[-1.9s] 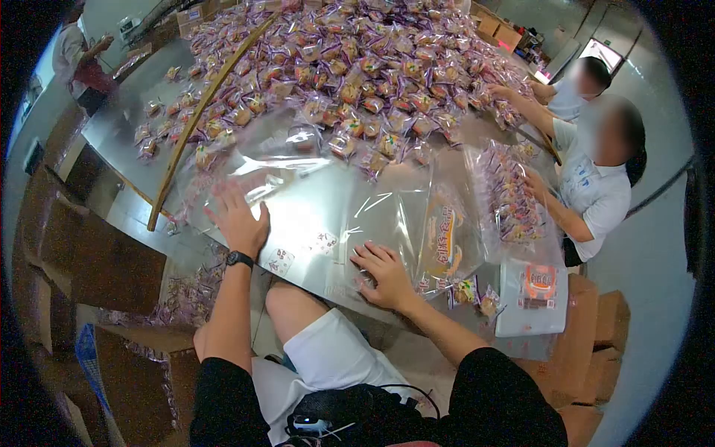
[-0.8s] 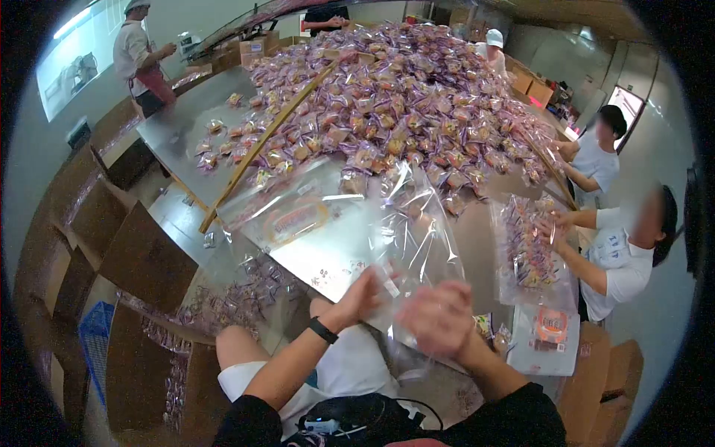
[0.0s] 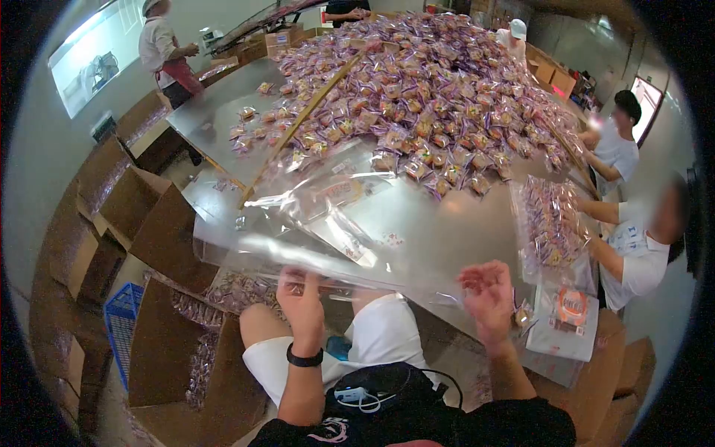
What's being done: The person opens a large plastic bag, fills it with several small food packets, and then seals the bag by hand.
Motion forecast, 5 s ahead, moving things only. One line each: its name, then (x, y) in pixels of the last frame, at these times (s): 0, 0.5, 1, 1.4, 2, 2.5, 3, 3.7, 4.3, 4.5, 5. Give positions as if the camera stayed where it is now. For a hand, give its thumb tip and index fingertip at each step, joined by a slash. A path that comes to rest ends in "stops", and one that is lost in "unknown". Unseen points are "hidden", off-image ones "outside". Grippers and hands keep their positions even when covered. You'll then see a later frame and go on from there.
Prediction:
large clear printed plastic bag: (330, 246) (341, 255) (362, 250) (344, 251) (332, 267) (374, 253) (402, 236) (395, 238) (402, 233) (395, 234) (390, 223)
left hand: (315, 267)/(308, 263) (369, 300)/(362, 302) (330, 294)/(329, 303) (312, 290)/(315, 302) (329, 298)/(332, 304) (398, 342)/(408, 338) (424, 325)/(425, 312) (397, 283)/(380, 251) (397, 263)/(385, 237) (394, 255)/(381, 234) (386, 234)/(373, 211)
right hand: (461, 301)/(480, 268) (417, 308)/(438, 289) (411, 323)/(430, 300) (440, 308)/(457, 304) (439, 311)/(450, 315) (392, 273)/(409, 230) (377, 260)/(423, 207) (392, 251)/(405, 222) (409, 252)/(413, 227) (411, 244)/(419, 220) (403, 223)/(415, 204)

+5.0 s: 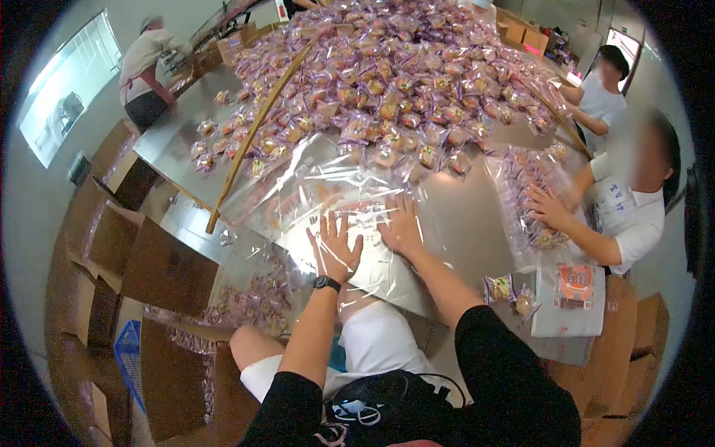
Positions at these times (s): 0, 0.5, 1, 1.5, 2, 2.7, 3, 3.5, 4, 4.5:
large clear printed plastic bag: (363, 223) (359, 226) (358, 230) (358, 229) (358, 218) (365, 203) (364, 201) (365, 202) (366, 203) (371, 212)
left hand: (360, 237)/(342, 214) (359, 235)/(342, 210) (357, 239)/(340, 215) (357, 235)/(341, 212) (357, 221)/(341, 199) (363, 201)/(348, 179) (363, 198)/(349, 177) (364, 198)/(350, 176) (364, 200)/(349, 179) (365, 217)/(351, 197)
right hand: (379, 221)/(389, 197) (372, 223)/(385, 199) (377, 224)/(387, 202) (375, 221)/(386, 203) (373, 207)/(384, 184) (372, 189)/(384, 168) (372, 187)/(384, 166) (371, 186)/(383, 165) (372, 189)/(384, 167) (381, 206)/(391, 187)

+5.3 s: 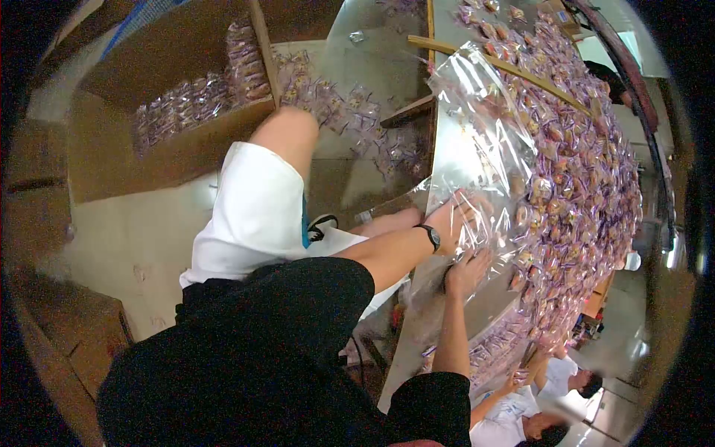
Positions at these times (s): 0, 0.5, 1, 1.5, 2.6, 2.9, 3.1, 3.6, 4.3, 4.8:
large clear printed plastic bag: (464, 240) (460, 242) (467, 238) (462, 243) (464, 244) (464, 242) (462, 240) (446, 247) stops
left hand: (467, 244)/(480, 222) (466, 242)/(478, 217) (473, 237)/(484, 212) (472, 236)/(482, 219) (479, 235)/(488, 216) (479, 236)/(489, 216) (476, 240)/(491, 218) (458, 252)/(476, 227) (445, 254)/(464, 230) (450, 255)/(471, 231)
right hand: (471, 250)/(488, 249) (472, 249)/(488, 247) (477, 239)/(492, 242) (476, 239)/(496, 243) (480, 236)/(497, 235) (481, 236)/(497, 232) (480, 242)/(496, 239) (463, 265)/(483, 260) (454, 265)/(479, 257) (451, 260)/(478, 249)

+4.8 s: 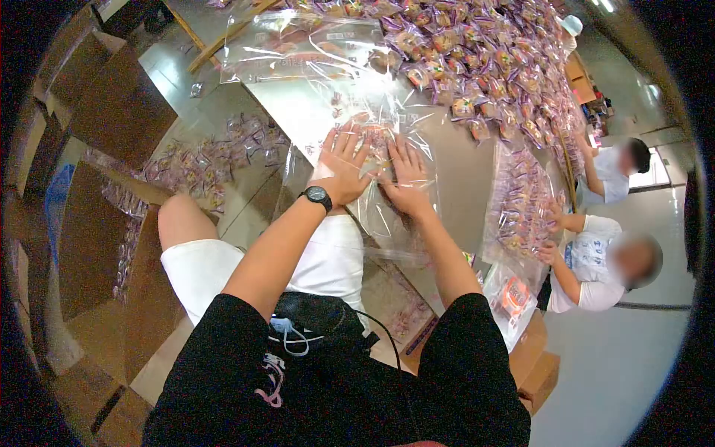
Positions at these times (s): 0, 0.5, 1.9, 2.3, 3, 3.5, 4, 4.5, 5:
large clear printed plastic bag: (366, 170) (371, 171) (378, 172) (375, 165) (367, 152) (366, 152) (360, 149) stops
handful of purple-edged pastry packets: hidden hidden (478, 104) (478, 104) (478, 104) (438, 67) (434, 62) (433, 65) (438, 60)
left hand: (372, 171)/(369, 135) (367, 166)/(363, 131) (377, 169)/(372, 132) (373, 166)/(369, 126) (386, 191)/(373, 145) stops
right hand: (379, 174)/(394, 141) (393, 167)/(408, 138) (394, 256)/(386, 223) (515, 120)/(503, 114) (409, 78)/(445, 49) (413, 83)/(438, 50) (407, 81)/(439, 50) (411, 81)/(433, 44) (423, 73)/(426, 53)

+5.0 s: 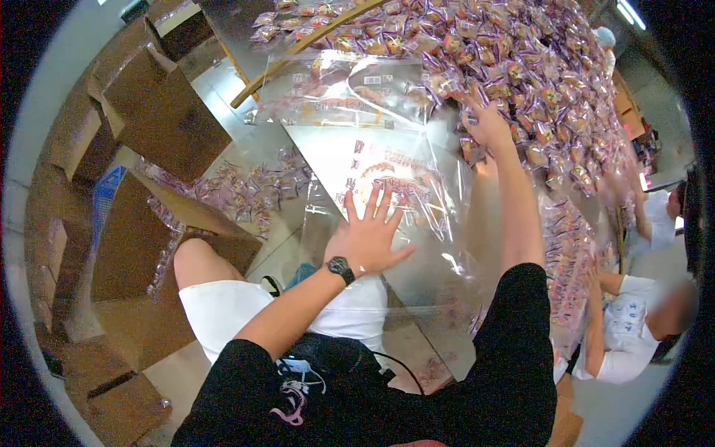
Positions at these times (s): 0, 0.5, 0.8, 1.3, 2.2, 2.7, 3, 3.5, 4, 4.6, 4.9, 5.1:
large clear printed plastic bag: (385, 207) (400, 217) (400, 240) (393, 268) (390, 257) (400, 234) (422, 219) (408, 215) (409, 225) (396, 233) (413, 231) (409, 227)
handful of purple-edged pastry packets: (475, 106) (555, 158) (550, 225) (536, 240) (402, 316) (398, 214) (404, 221) (392, 216) (401, 231) (379, 262) (415, 236) (420, 231)
purple-edged pastry packet: hidden hidden hidden hidden hidden hidden (373, 288) (330, 309) (330, 309) (330, 309) (353, 309) (359, 319)
left hand: (411, 249)/(403, 199) (415, 257)/(418, 237) (403, 312)/(420, 296) (357, 246)/(371, 240) (416, 227)/(419, 213) (411, 270)/(421, 254) (399, 299)/(405, 276) (360, 293)/(376, 283) (345, 309)/(354, 305) (340, 292)/(326, 263) (374, 270)/(344, 236) (390, 266)/(369, 241)
right hand: (465, 119)/(468, 95) (544, 151)/(563, 129) (555, 214)/(573, 187) (549, 221)/(540, 213) (412, 276)/(407, 250) (387, 202)/(421, 162) (402, 200)/(433, 169) (409, 198)/(432, 166) (443, 204)/(455, 175) (394, 287)/(404, 243) (424, 265)/(451, 235) (431, 260)/(463, 233)

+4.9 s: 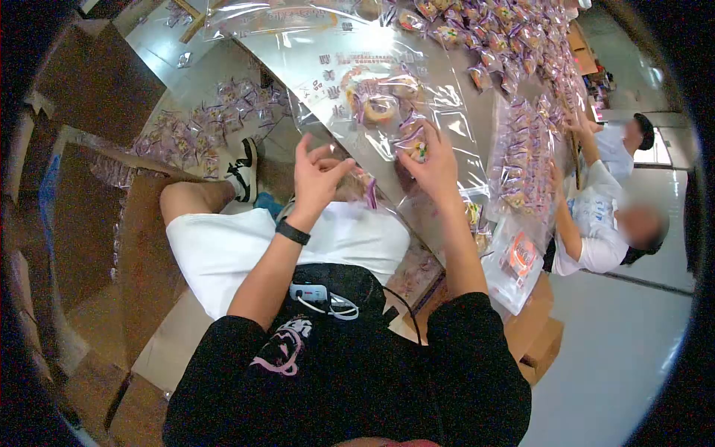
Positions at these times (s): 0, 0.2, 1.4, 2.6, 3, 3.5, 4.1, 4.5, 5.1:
large clear printed plastic bag: (385, 117) (380, 115) (380, 120) (403, 125) (395, 118) (394, 115) (395, 125) (387, 115) (384, 105)
handful of purple-edged pastry packets: (393, 117) (397, 113) (425, 128) stops
purple-edged pastry packet: (355, 184) (358, 202) (389, 193) (351, 88) (331, 69) (318, 66) (310, 67) stops
purple-edged pastry packet: (378, 107) (378, 107) (378, 107) (378, 107) (378, 107) (378, 107) (399, 126) (379, 93) (354, 74)
left hand: (351, 162)/(311, 136) (366, 156)/(336, 139) (346, 183)/(343, 146) (383, 178)/(382, 169) (386, 186)/(387, 178) (385, 194)/(386, 185) (374, 192)/(372, 186) (370, 188)/(368, 182) (363, 179)/(359, 173)
right hand: (400, 153)/(424, 121) (405, 148)/(436, 118) (391, 200)/(400, 173) (352, 99)/(370, 75) (334, 81)/(352, 59) (336, 80)/(354, 65) (400, 139)/(415, 106) (395, 92)/(406, 82) (367, 79)/(399, 71)

